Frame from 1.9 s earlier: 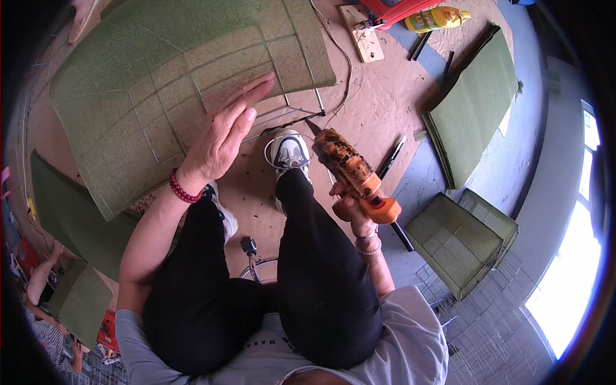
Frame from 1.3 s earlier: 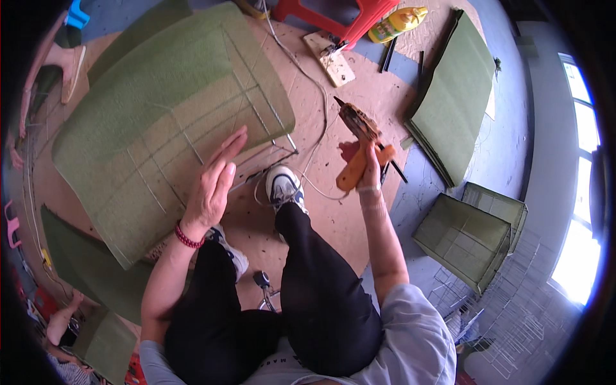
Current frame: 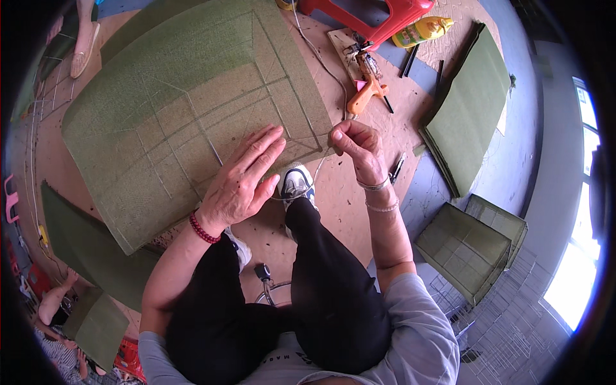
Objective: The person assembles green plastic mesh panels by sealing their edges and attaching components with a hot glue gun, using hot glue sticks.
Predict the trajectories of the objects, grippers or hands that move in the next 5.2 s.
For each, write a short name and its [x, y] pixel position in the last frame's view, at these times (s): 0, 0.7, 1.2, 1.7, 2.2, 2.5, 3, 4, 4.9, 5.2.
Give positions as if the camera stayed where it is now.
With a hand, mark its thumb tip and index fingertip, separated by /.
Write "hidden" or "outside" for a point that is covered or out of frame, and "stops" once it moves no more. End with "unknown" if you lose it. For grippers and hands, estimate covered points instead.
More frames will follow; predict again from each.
left hand: [272, 172]/[282, 138] [272, 171]/[279, 155] [272, 174]/[275, 164] [273, 176]/[273, 166] [271, 173]/[273, 165] [270, 172]/[274, 165] [279, 178]/[280, 163] [278, 166]/[283, 161] [286, 167]/[283, 160] unknown
right hand: [333, 134]/[330, 139] [328, 138]/[330, 140] [327, 138]/[330, 140] [313, 170]/[307, 158] [310, 167]/[300, 157] [309, 166]/[299, 153] [300, 173]/[294, 146] [324, 162]/[321, 146] [332, 157]/[331, 137] [323, 155]/[321, 135]

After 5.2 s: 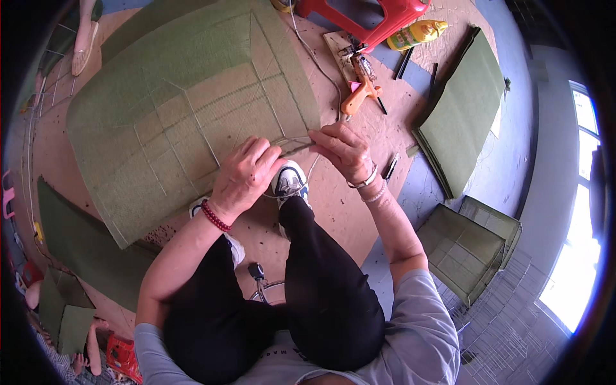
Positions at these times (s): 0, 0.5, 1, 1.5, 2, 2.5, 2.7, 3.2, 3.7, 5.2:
orange hot glue gun: [364, 84] [364, 84] [364, 84] [364, 84] [364, 84] [364, 84] [364, 84] [364, 84] [364, 84] [416, 144]
green mesh sheet: [191, 108] [188, 108] [185, 112] [180, 115] [172, 99] [176, 96] [181, 91] [185, 88] [185, 89] [176, 96]
right hand: [316, 152]/[314, 132] [271, 183]/[280, 128] [260, 180]/[270, 134] [274, 180]/[273, 146] [266, 147]/[271, 98] [260, 163]/[257, 124] [278, 145]/[299, 108] [262, 143]/[277, 90] [259, 158]/[268, 104] [399, 141]/[403, 128]

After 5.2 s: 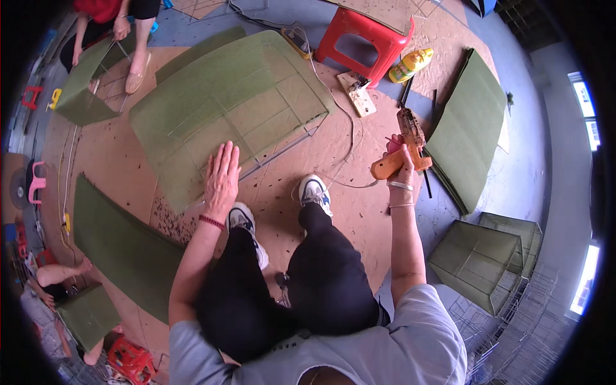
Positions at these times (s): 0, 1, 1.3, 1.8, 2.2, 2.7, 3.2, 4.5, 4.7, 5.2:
orange hot glue gun: [410, 146] [306, 194] [300, 192] [295, 185] [297, 184] [301, 180] [296, 183] [311, 175] [314, 174] [316, 172]
green mesh sheet: [229, 111] [222, 115] [221, 114] [219, 122] stops
left hand: [237, 170]/[235, 148] [231, 169]/[236, 156] [232, 164]/[236, 151] [231, 161]/[233, 154] [232, 160]/[232, 154] [231, 160]/[231, 153] [230, 159]/[231, 152] [229, 157]/[230, 151] stops
right hand: [398, 147]/[402, 139] [305, 205]/[302, 190] [299, 205]/[295, 191] [296, 197]/[295, 186] [297, 194]/[295, 187] [300, 192]/[299, 182] [295, 195]/[296, 184] [309, 186]/[309, 177] [311, 184]/[312, 176] [314, 181]/[314, 174]

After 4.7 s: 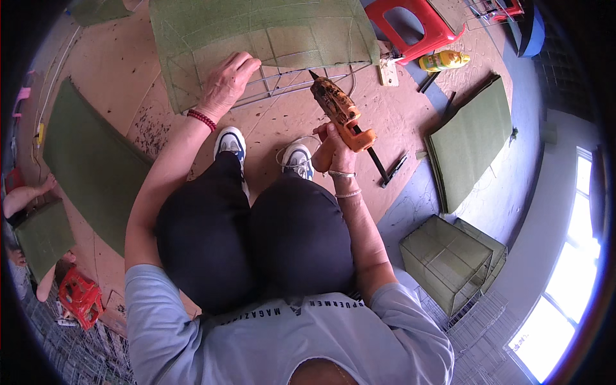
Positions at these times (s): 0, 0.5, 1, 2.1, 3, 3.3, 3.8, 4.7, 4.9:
orange hot glue gun: [341, 115] [344, 113] [347, 112] [355, 111] [353, 110] [350, 110] [347, 110] [336, 111] [333, 111]
green mesh sheet: [258, 29] [258, 29] [260, 28] [261, 31] [332, 54] stops
right hand: [329, 126]/[330, 118] [333, 124]/[333, 117] [336, 122]/[335, 116] [345, 119]/[343, 115] [340, 119]/[341, 115] [336, 121]/[339, 116] [335, 121]/[338, 116] [323, 124]/[322, 119] [321, 123]/[321, 118]

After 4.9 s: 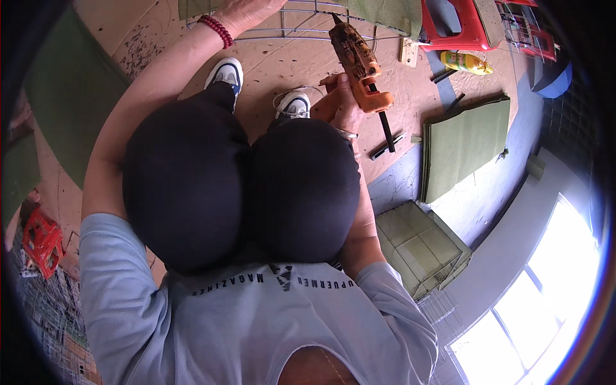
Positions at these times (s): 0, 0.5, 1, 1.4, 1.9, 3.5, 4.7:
orange hot glue gun: [359, 66] [355, 66] [350, 66] [347, 65] [343, 62] [338, 64] [328, 60]
left hand: outside outside [275, 2]/outside [248, 0]/outside outside outside outside
right hand: [342, 75]/[342, 71] [340, 77]/[341, 71] [336, 75]/[336, 71] [333, 74]/[332, 70] [329, 73]/[329, 70] [329, 75]/[330, 71] [313, 74]/[319, 66]

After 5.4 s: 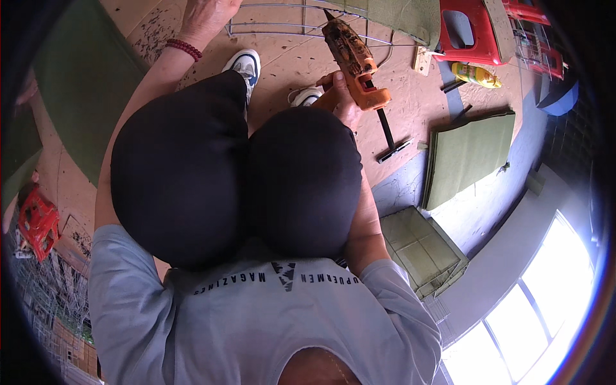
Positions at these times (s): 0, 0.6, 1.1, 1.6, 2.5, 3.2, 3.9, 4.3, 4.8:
orange hot glue gun: [353, 63] [348, 60] [342, 58] [343, 59] [338, 56] [328, 54] [331, 57] [324, 53] [319, 52]
right hand: [337, 75]/[342, 69] [332, 72]/[338, 67] [326, 72]/[335, 65] [326, 73]/[337, 66] [318, 72]/[326, 66] [308, 71]/[321, 61] [311, 73]/[322, 64] [305, 70]/[319, 60] [299, 71]/[311, 61]

